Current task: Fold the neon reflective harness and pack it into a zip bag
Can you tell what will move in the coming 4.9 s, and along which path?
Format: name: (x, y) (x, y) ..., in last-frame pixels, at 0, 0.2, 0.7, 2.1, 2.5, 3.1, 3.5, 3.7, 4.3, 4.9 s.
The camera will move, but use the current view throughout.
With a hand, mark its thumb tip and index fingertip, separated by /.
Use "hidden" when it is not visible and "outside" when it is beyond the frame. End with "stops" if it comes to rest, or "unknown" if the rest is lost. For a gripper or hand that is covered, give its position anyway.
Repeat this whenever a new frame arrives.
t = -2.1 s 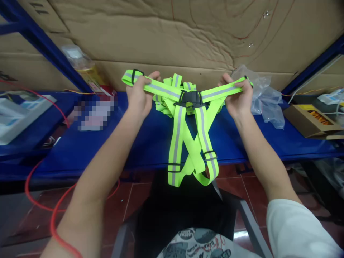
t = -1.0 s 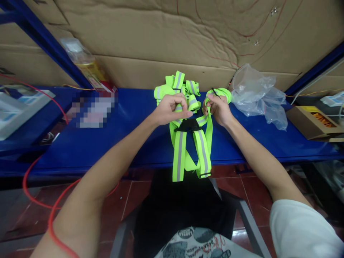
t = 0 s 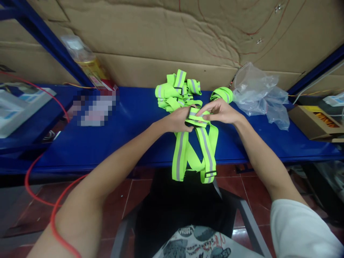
left hand: (192, 128)/(199, 118) (194, 128)/(197, 111) (193, 121)/(191, 113) (192, 120)/(190, 107) (189, 119)/(186, 117) (188, 124)/(186, 120) (188, 128)/(180, 124) (185, 125)/(180, 126) (188, 128)/(188, 108) (192, 126)/(185, 116)
right hand: (202, 121)/(196, 117) (198, 123)/(194, 120) (197, 122)/(195, 116) (196, 120)/(195, 113) (201, 123)/(200, 112) (210, 125)/(203, 115) (201, 125)/(205, 115) (202, 126)/(204, 116) (203, 129)/(204, 115) (206, 122)/(209, 115)

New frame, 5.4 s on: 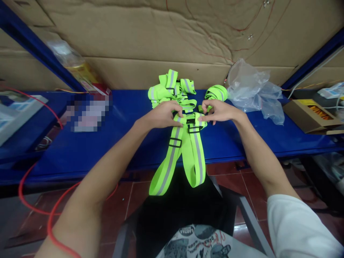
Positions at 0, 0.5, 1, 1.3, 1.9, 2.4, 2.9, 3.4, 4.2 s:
neon green reflective harness: (188, 133) (188, 132) (188, 130) (187, 128) (185, 128) (185, 126) (189, 122) (191, 121) (192, 123)
left hand: (183, 126)/(181, 119) (182, 126)/(184, 115) (177, 121)/(181, 116) (181, 122)/(182, 113) (182, 127)/(182, 119) (182, 130)/(176, 120) (183, 123)/(183, 117) (180, 121)/(173, 123) (184, 127)/(183, 124)
right hand: (198, 123)/(205, 114) (197, 130)/(198, 116) (192, 125)/(202, 117) (191, 128)/(203, 118) (189, 132)/(198, 119) (192, 131)/(195, 116) (196, 128)/(198, 113) (204, 125)/(196, 110) (200, 130)/(200, 119)

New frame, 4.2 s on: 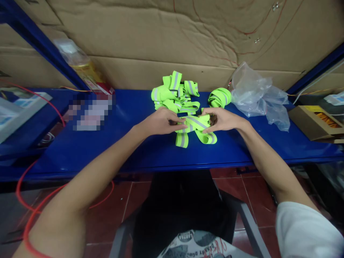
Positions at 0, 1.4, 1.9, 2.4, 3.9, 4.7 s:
neon green reflective harness: (194, 126) (192, 121) (189, 120) (192, 122) (192, 127) (193, 103)
left hand: (186, 130)/(185, 127) (186, 130)/(182, 124) (186, 127)/(180, 122) (183, 128)/(185, 118) (186, 140)/(187, 119) (191, 122)/(181, 98)
right hand: (202, 133)/(203, 122) (205, 132)/(208, 130) (196, 135)/(208, 136) (200, 137)/(193, 116) (201, 142)/(197, 122) (199, 114)/(199, 102)

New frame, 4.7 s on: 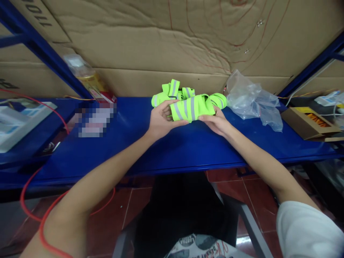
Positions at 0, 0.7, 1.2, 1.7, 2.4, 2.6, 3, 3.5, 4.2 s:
neon green reflective harness: (191, 108) (192, 107) (196, 102) (204, 100) (214, 98) (216, 99) (224, 93) (216, 94) (206, 107)
clear plastic zip bag: (241, 91) (241, 91) (245, 89) (246, 79) (187, 104) (188, 111) (192, 127) (195, 127) (189, 130)
left hand: (190, 125)/(180, 104) (193, 123)/(179, 112) (234, 105)/(229, 103) (252, 93)/(245, 90) (182, 129)/(185, 116) (186, 123)/(184, 118) (187, 130)/(183, 100) (187, 130)/(190, 107) (187, 124)/(187, 111)
right hand: (197, 118)/(196, 107) (197, 104)/(193, 98) (214, 98)/(203, 93) unknown

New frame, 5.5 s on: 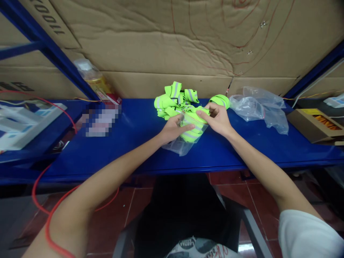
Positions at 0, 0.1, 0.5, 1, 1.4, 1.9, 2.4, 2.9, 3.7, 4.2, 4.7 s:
neon green reflective harness: (194, 124) (194, 124) (190, 129) (185, 136) (181, 137) (203, 95) (193, 111) (191, 111) (194, 111) (194, 113) (193, 115)
clear plastic zip bag: (184, 136) (184, 136) (182, 136) (183, 137) (180, 134) (207, 92) (194, 113) (191, 112) (193, 112) (193, 114) (193, 115)
left hand: (197, 127)/(194, 119) (198, 126)/(194, 118) (197, 123)/(194, 120) (197, 121)/(195, 118) (193, 114)/(193, 115) (188, 117)/(176, 96) (193, 127)/(190, 108) (185, 114)/(187, 109) (186, 121)/(188, 122) (183, 123)/(185, 125) (180, 123)/(182, 125)
right hand: (195, 112)/(205, 116) (196, 109)/(205, 116) (192, 117)/(199, 111) (198, 111)/(200, 124) (189, 131)/(192, 126) (213, 102)/(214, 96) (196, 125)/(193, 119) (198, 122)/(195, 118) (202, 119)/(194, 114) (195, 125)/(189, 121) (196, 126)/(187, 115)

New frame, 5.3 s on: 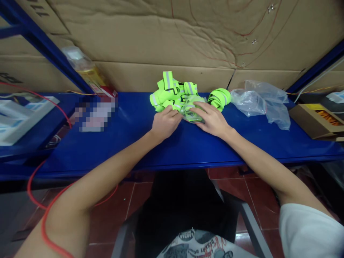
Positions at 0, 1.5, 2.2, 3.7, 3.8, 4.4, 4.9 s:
left hand: (182, 116)/(181, 118) (182, 116)/(185, 115) (190, 117)/(191, 117) (189, 118)/(189, 118) (189, 119)/(189, 120) stops
right hand: (197, 121)/(189, 111) (200, 115)/(198, 115) (196, 118)/(194, 119) (195, 118)/(194, 119) (194, 119)/(193, 119) (192, 120)/(193, 121) (191, 122)/(191, 122)

